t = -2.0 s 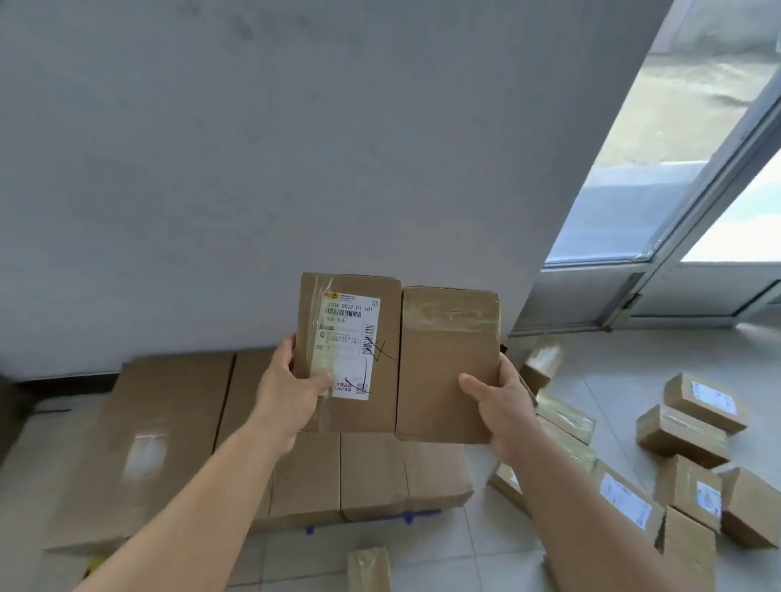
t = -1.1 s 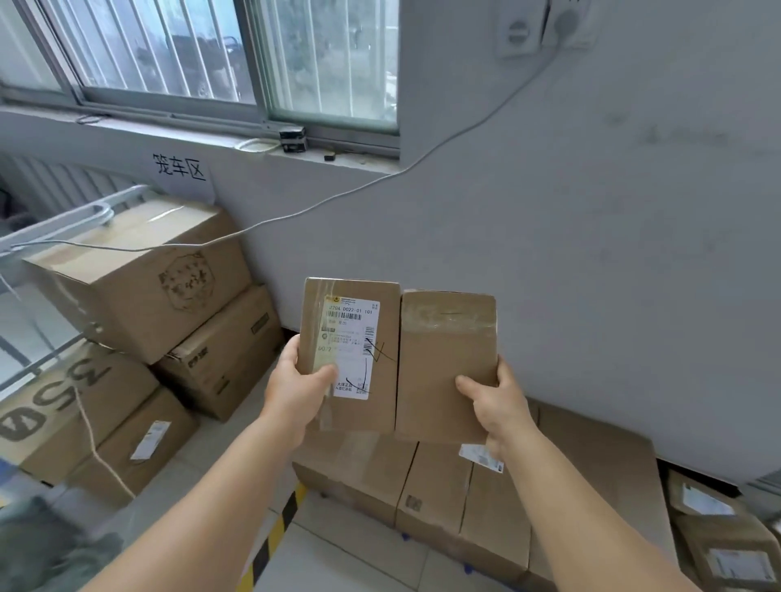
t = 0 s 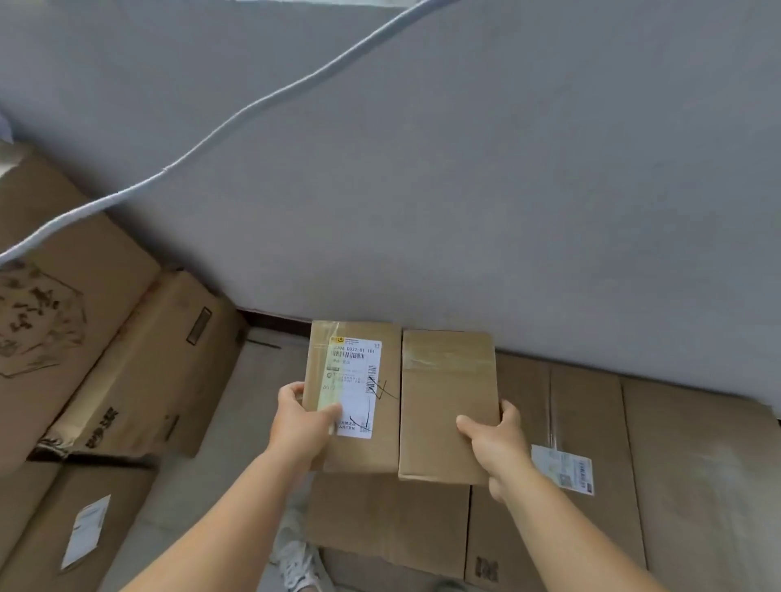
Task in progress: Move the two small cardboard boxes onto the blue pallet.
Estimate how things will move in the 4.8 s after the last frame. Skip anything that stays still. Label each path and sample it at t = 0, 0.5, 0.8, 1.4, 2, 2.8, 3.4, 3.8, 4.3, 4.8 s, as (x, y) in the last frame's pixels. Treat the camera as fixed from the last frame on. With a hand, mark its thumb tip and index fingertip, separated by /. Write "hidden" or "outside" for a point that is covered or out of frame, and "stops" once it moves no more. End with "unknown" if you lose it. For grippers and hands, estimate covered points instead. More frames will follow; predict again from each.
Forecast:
small cardboard box with X-marked shipping label: (353, 397) (363, 366) (371, 353) (373, 344) (370, 346) (370, 346) hidden hidden hidden hidden
small plain cardboard box with taped end: (448, 406) (422, 378) (426, 365) (422, 353) (425, 357) (425, 357) hidden hidden hidden hidden
left hand: (332, 409)/(310, 388) (351, 372)/(338, 358) (364, 373)/(355, 346) (365, 380)/(373, 343) (411, 387)/(396, 350) outside/(663, 480) unknown
right hand: (460, 416)/(496, 395) (427, 386)/(443, 377) (418, 375)/(456, 365) (416, 392)/(424, 349) (440, 385)/(467, 359) outside unknown

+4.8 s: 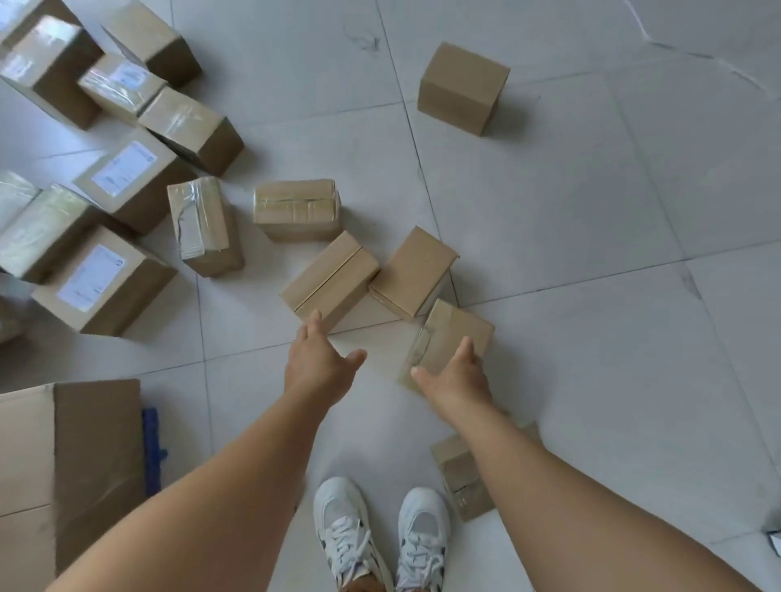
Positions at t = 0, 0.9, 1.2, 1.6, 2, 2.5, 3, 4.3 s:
small cardboard box with handwritten number: (330, 281) (314, 295) (312, 327) (298, 369) (296, 370) (259, 345) outside hidden
small cardboard box with torn tape patch: (449, 345) (425, 338) (427, 349) (368, 354) (368, 355) (349, 313) (155, 179) hidden
left hand: (359, 344)/(311, 304) (334, 343)/(293, 307) (323, 366)/(281, 337) (283, 410)/(271, 385) (289, 384)/(270, 373) (245, 362)/(216, 351) outside unknown
right hand: (415, 363)/(471, 333) (371, 359)/(424, 328) (375, 373)/(428, 341) (352, 380)/(387, 331) (356, 365)/(396, 340) (335, 322)/(379, 285) (105, 187)/(194, 104) unknown

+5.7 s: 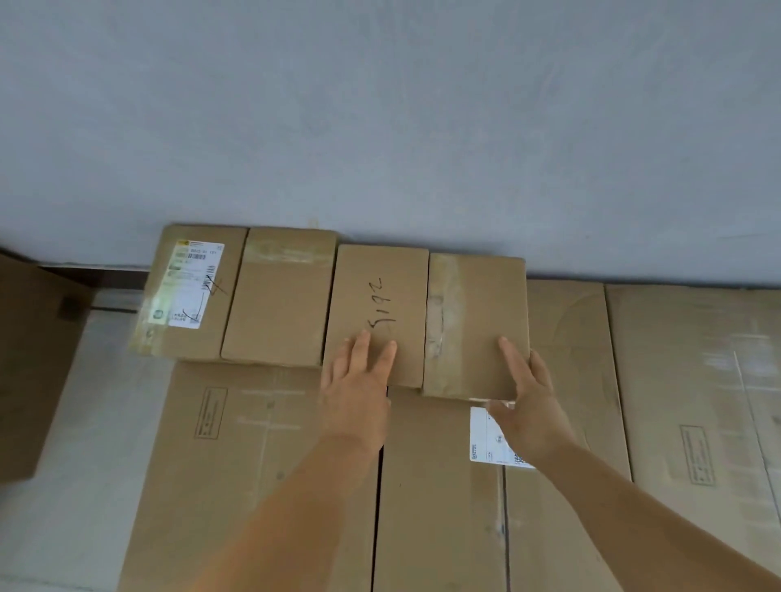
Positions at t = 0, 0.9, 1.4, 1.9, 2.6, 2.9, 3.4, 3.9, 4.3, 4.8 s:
small cardboard box with torn tape patch: (476, 326) (461, 310) stops
left hand: (381, 382)/(389, 325) (448, 371)/(418, 308) unknown
right hand: (492, 405)/(500, 336) (517, 375)/(549, 310) unknown

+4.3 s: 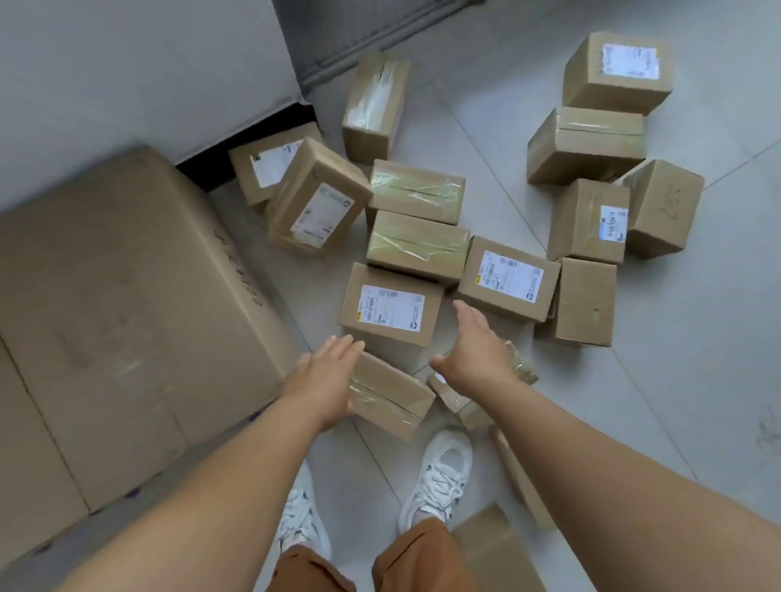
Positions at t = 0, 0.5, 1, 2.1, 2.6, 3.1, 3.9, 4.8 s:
small cardboard box with black-scribbled label: (388, 393) (400, 398) (359, 429) (346, 429) (329, 470) (172, 518) outside outside
small cardboard box with yellow-corner shipping label: (390, 305) (390, 305) (388, 306) (381, 382) (372, 421) (226, 470) outside outside
left hand: (353, 395)/(360, 330) (362, 374)/(386, 347) (309, 440)/(334, 417) (330, 442)/(318, 447) (303, 494)/(280, 491) (98, 576)/(75, 558) outside outside
right hand: (434, 354)/(458, 296) (400, 335)/(395, 291) (395, 340)/(401, 305) (373, 395)/(394, 357) (365, 428)/(386, 391) (228, 471)/(265, 399) outside outside

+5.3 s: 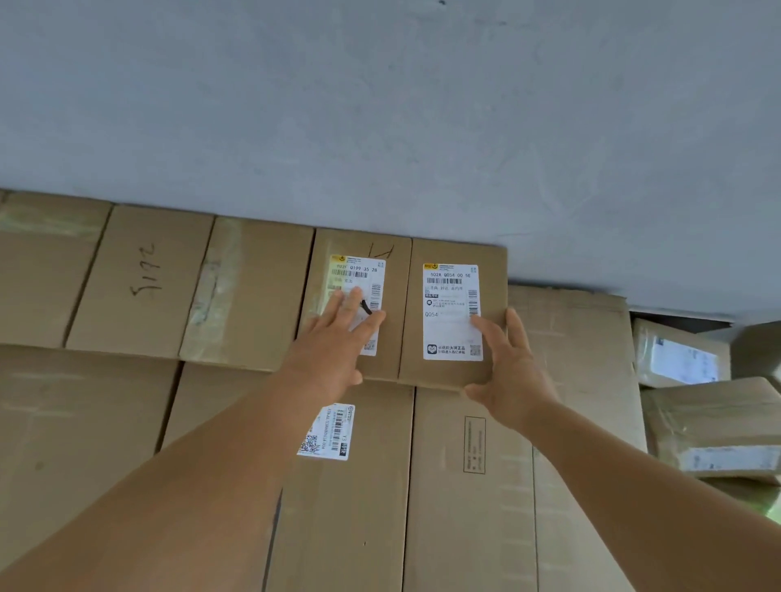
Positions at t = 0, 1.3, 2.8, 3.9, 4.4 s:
small cardboard box with white label and blue mark: (714, 430) (714, 430) (698, 450) (647, 429) (690, 421)
small cardboard box with white shipping label: (681, 358) (681, 358) (681, 358) (658, 371) (711, 393)
left hand: (355, 368)/(380, 300) outside (694, 419)/(633, 394) (652, 438)/(599, 444) (686, 427)/(635, 420)
right hand: (467, 386)/(476, 314) outside (747, 428)/(741, 416) (694, 393)/(707, 353) (760, 413)/(772, 398)

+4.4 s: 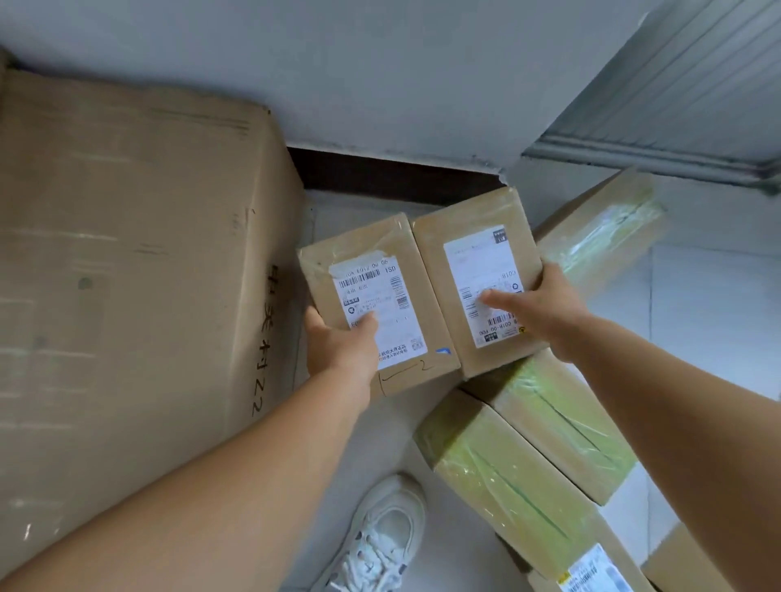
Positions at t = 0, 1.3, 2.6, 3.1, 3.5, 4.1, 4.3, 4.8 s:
small cardboard box with white label and blue mark: (378, 305) outside outside stops
small cardboard box with white shipping label: (481, 281) (214, 184) (191, 144) stops
small cardboard box with yellow-green tape: (506, 478) (506, 478) (506, 478) (517, 494) (482, 432) (442, 423) (480, 417) hidden
small cardboard box with yellow-green tape: (564, 421) (564, 421) (564, 421) (559, 403) (546, 400) (529, 429) (600, 430) hidden
left hand: (370, 313)/(321, 307) outside (472, 430)/(402, 306) (493, 488)/(453, 487) (468, 393)/(431, 371) (461, 405)/(412, 360) (513, 396)/(440, 328) unknown
right hand: (479, 294)/(516, 275) (113, 285)/(197, 154) (474, 439)/(583, 373) (557, 465)/(626, 420) (546, 423)/(598, 416) (531, 429)/(562, 420) (625, 431)/(653, 417) unknown

